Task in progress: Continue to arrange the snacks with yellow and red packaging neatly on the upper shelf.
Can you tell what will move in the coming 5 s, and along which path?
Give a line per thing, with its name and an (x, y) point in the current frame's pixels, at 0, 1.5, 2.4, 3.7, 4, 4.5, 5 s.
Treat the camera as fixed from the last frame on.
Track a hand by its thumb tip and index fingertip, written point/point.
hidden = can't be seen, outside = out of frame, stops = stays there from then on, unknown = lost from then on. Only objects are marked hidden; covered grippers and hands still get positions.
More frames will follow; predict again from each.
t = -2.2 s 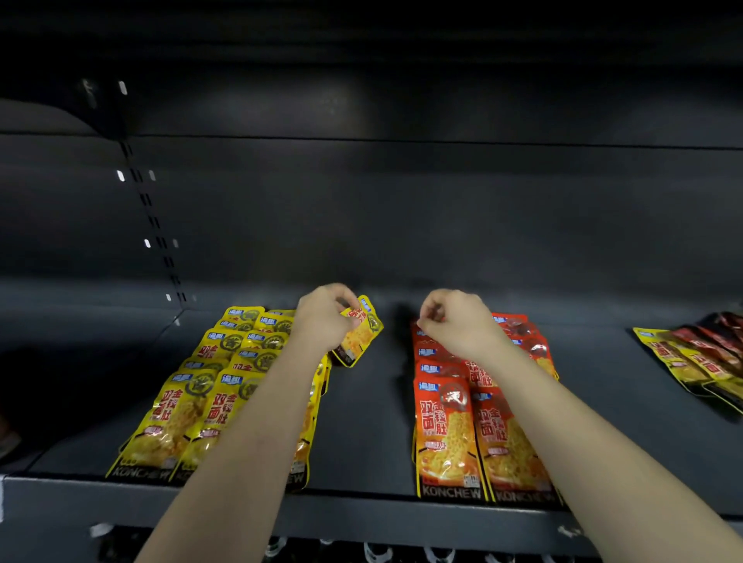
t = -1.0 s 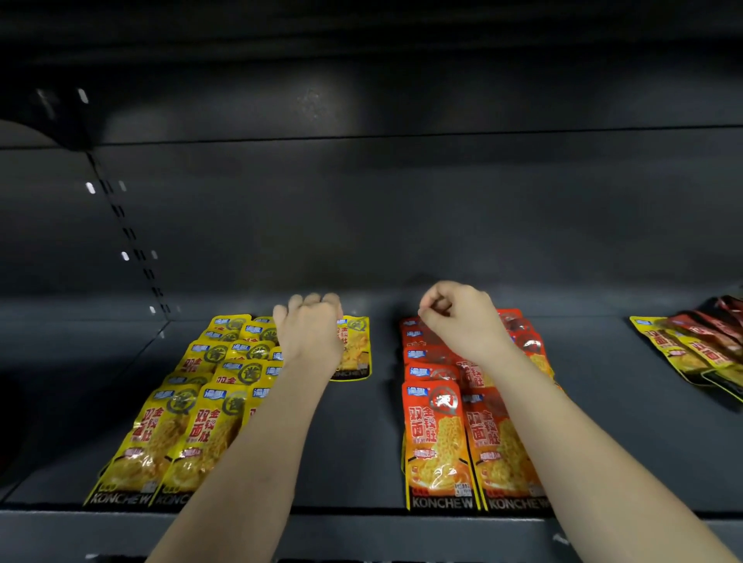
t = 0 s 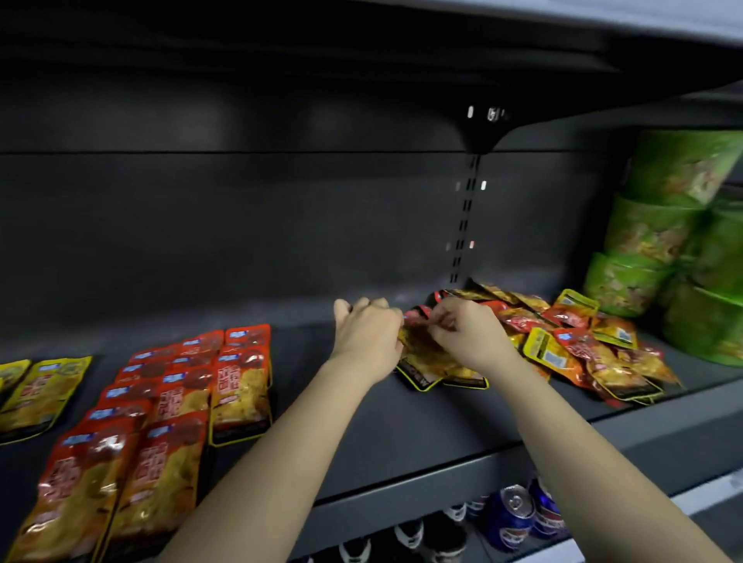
yellow snack packet: hidden (438, 284) (427, 293) outside outside outside outside
yellow snack packet: hidden (400, 351) (383, 353) outside outside outside outside
left hand: (398, 332)/(399, 322) (389, 310)/(376, 303) (384, 368)/(392, 342) outside outside outside outside
right hand: (433, 331)/(428, 327) (434, 289)/(443, 274) (427, 297)/(430, 284) (61, 336)/(88, 322) (25, 384)/(58, 355) (53, 395)/(78, 351) (54, 364)/(70, 342)

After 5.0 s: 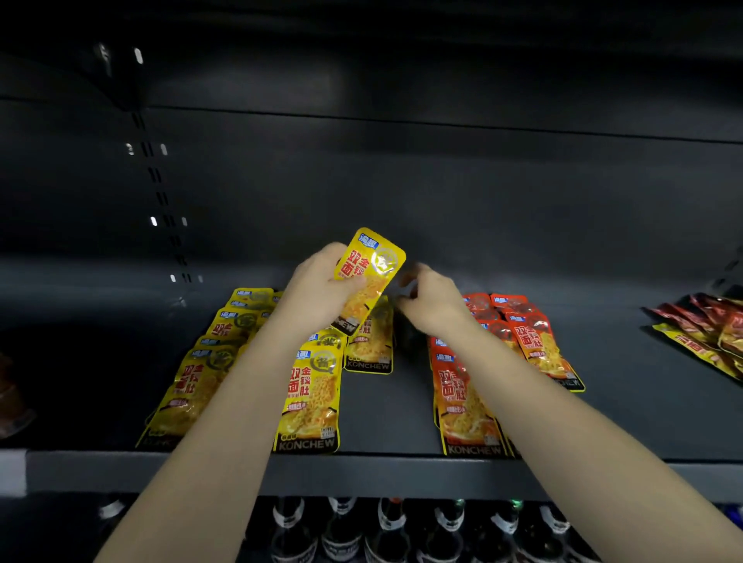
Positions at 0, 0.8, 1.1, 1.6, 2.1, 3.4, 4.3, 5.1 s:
yellow snack packet: (366, 279) (375, 347) (379, 349) (378, 355) (366, 356) stops
yellow snack packet: (694, 351) (694, 351) (694, 351) (694, 351) (694, 351) (702, 361) outside outside
left hand: (367, 277)/(362, 269) (378, 327)/(354, 288) (374, 322)/(351, 297) (379, 333)/(354, 298) (504, 301)/(488, 292) (728, 357)/(677, 318) outside outside/(710, 296)
right hand: (401, 297)/(403, 282) (434, 310)/(429, 305) (435, 309)/(429, 302) (435, 306)/(430, 300) (541, 313)/(532, 300) (740, 314)/(734, 304) outside outside

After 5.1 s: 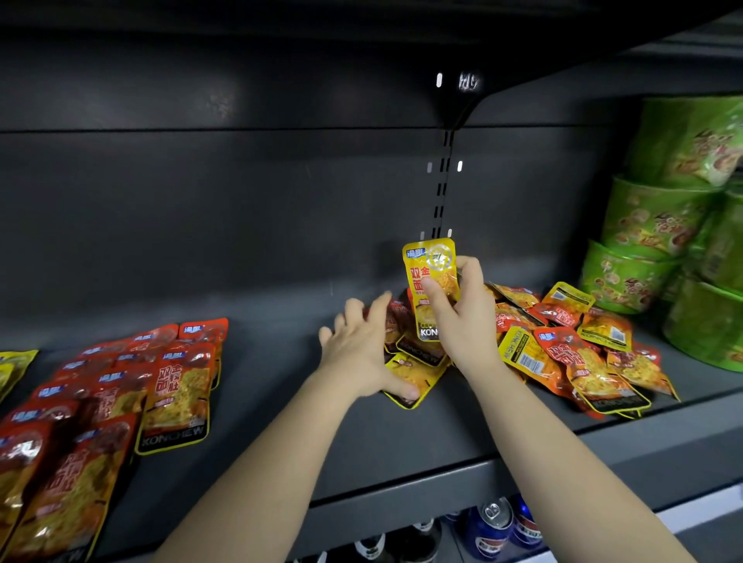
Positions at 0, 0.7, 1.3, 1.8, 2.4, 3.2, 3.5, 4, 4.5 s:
yellow snack packet: (431, 289) (422, 294) (335, 295) (80, 331) outside outside outside outside hidden
yellow snack packet: (416, 376) (394, 384) (261, 307) (16, 321) outside outside outside outside outside
left hand: (416, 396)/(386, 291) (409, 397)/(389, 333) (258, 312)/(242, 294) (14, 326)/outside outside outside outside outside outside
right hand: (426, 275)/(441, 269) (418, 284)/(434, 276) (338, 299)/(352, 285) (118, 310)/(138, 309) outside outside outside outside (21, 369)/(20, 363)

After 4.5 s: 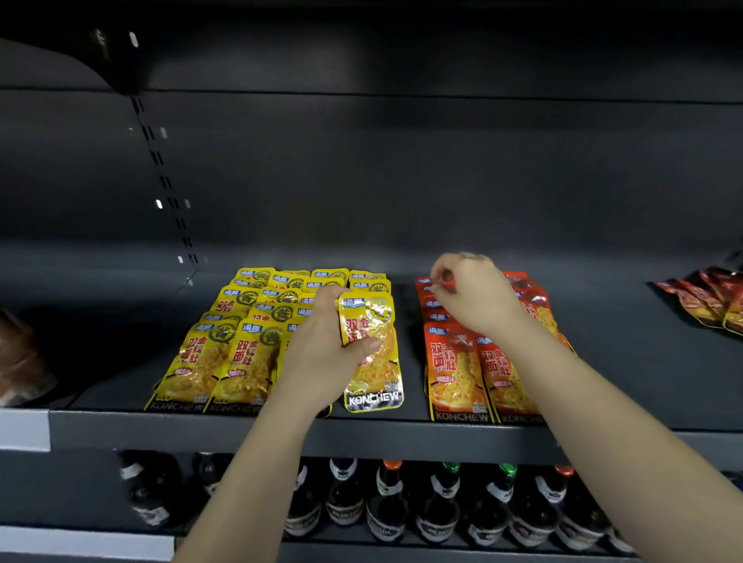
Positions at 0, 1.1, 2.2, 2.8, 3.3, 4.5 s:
yellow snack packet: (370, 351) (364, 368) stops
left hand: (381, 340)/(351, 290) (470, 283)/(466, 255) outside outside/(742, 273) outside (667, 302)/(706, 292)
right hand: (437, 283)/(434, 279) (518, 292)/(512, 279) outside outside outside outside

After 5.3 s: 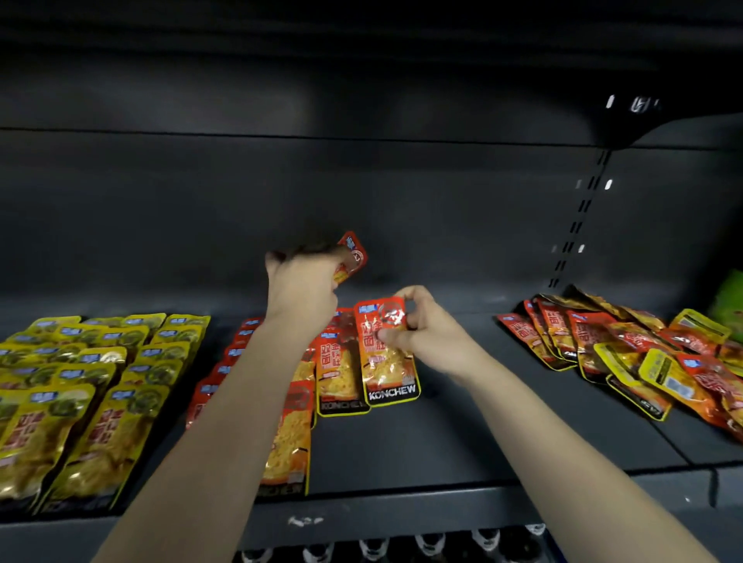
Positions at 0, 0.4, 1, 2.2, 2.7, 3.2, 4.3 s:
red snack packet: (385, 351) (343, 389) (341, 397) hidden hidden hidden hidden
red snack packet: (341, 261) (317, 277) (311, 280) (343, 427) (344, 436) (343, 425) (343, 425)
red snack packet: (532, 341) (532, 341) (532, 341) (532, 341) (532, 341) hidden (530, 315)
left hand: (324, 278)/(344, 251) (296, 296)/(326, 276) (297, 301)/(317, 275) (358, 440)/(352, 357) (371, 419)/(364, 349) (490, 339)/(483, 311) (512, 304)/(509, 263)
right hand: (378, 335)/(390, 308) (343, 368)/(350, 342) (339, 380)/(364, 344) (396, 344)/(400, 333) (404, 342)/(406, 332) (503, 339)/(502, 324) (566, 306)/(563, 298)

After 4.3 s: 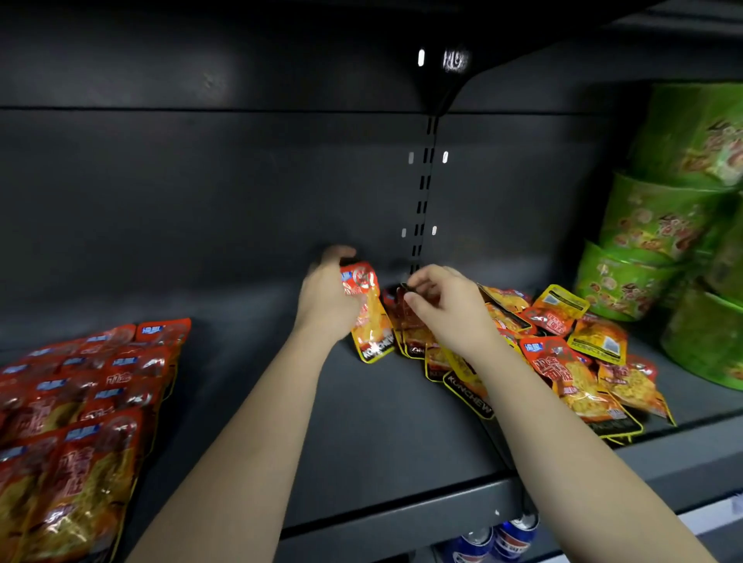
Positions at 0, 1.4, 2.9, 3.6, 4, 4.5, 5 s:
red snack packet: (367, 311) (433, 272) (194, 310) (209, 347) (210, 352) (210, 354) hidden
red snack packet: (410, 329) (407, 325) (128, 288) (147, 293) (151, 295) (142, 293) (182, 352)
left hand: (356, 299)/(352, 252) (424, 339)/(414, 315) (76, 309)/(109, 274) (102, 310)/(131, 278) (110, 313)/(134, 280) (104, 300)/(127, 279) (184, 346)/(172, 335)
right hand: (409, 296)/(408, 287) (421, 272)/(438, 264) (196, 294)/(221, 273) (205, 330)/(235, 321) (208, 335)/(239, 323) (226, 312)/(244, 315) (277, 327)/(280, 323)

